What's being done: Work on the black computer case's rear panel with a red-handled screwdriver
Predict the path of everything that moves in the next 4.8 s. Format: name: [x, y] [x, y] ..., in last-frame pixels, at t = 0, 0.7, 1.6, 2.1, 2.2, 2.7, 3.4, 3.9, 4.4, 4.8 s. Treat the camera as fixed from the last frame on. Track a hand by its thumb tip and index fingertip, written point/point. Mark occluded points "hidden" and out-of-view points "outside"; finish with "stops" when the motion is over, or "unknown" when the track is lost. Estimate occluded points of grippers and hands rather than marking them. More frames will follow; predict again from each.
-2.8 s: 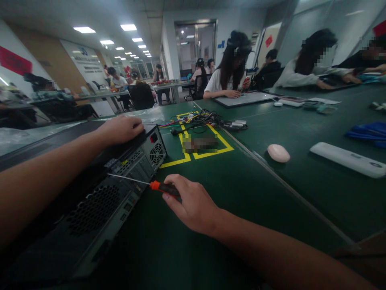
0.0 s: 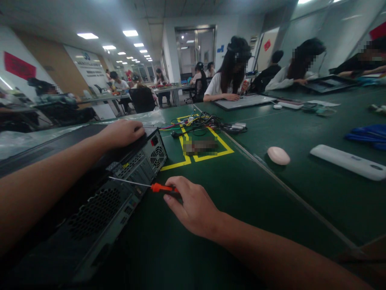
red-handled screwdriver: [156, 188] [156, 188] [155, 188] [155, 188] [156, 188] [155, 188] [156, 188] [155, 189] [158, 180] [159, 179]
left hand: [144, 130]/[139, 135] [144, 130]/[139, 135] [144, 130]/[139, 135] [144, 130]/[139, 135] [144, 130]/[139, 135] [144, 130]/[139, 135] [145, 130]/[139, 135] [144, 130]/[138, 135] [145, 129]/[141, 134] [152, 132]/[153, 128]
right hand: [165, 196]/[163, 186] [165, 197]/[164, 189] [164, 197]/[162, 185] [167, 197]/[163, 188] [167, 197]/[163, 188] [165, 198]/[163, 188] [163, 196]/[162, 188] [161, 203]/[161, 186] [168, 188]/[165, 181] [167, 185]/[164, 180]

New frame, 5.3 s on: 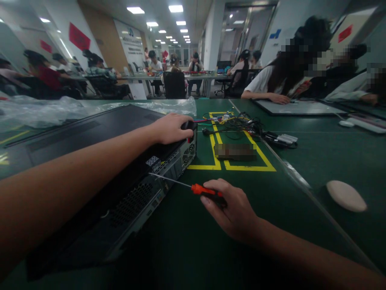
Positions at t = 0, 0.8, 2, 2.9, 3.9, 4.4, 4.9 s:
red-handled screwdriver: [197, 189] [192, 194] [190, 199] stops
right hand: [205, 199]/[202, 189] [199, 203]/[198, 195] [194, 209]/[192, 200] [191, 210]/[191, 203] stops

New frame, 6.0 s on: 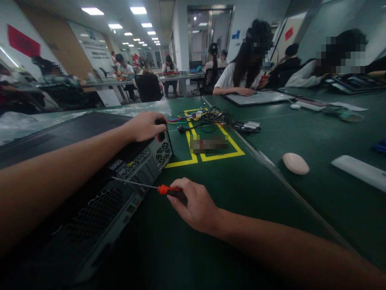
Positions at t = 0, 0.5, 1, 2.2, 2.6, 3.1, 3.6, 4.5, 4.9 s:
red-handled screwdriver: [162, 189] [163, 190] [163, 190] [162, 196] [163, 191] [161, 195] [159, 197] [160, 194] [160, 194]
right hand: [170, 196]/[169, 189] [169, 198]/[169, 191] [168, 199]/[168, 190] [168, 204]/[169, 200] [167, 197]/[170, 193] [167, 203]/[167, 198] [167, 211]/[164, 197] [166, 204]/[167, 195] [166, 203]/[166, 196]

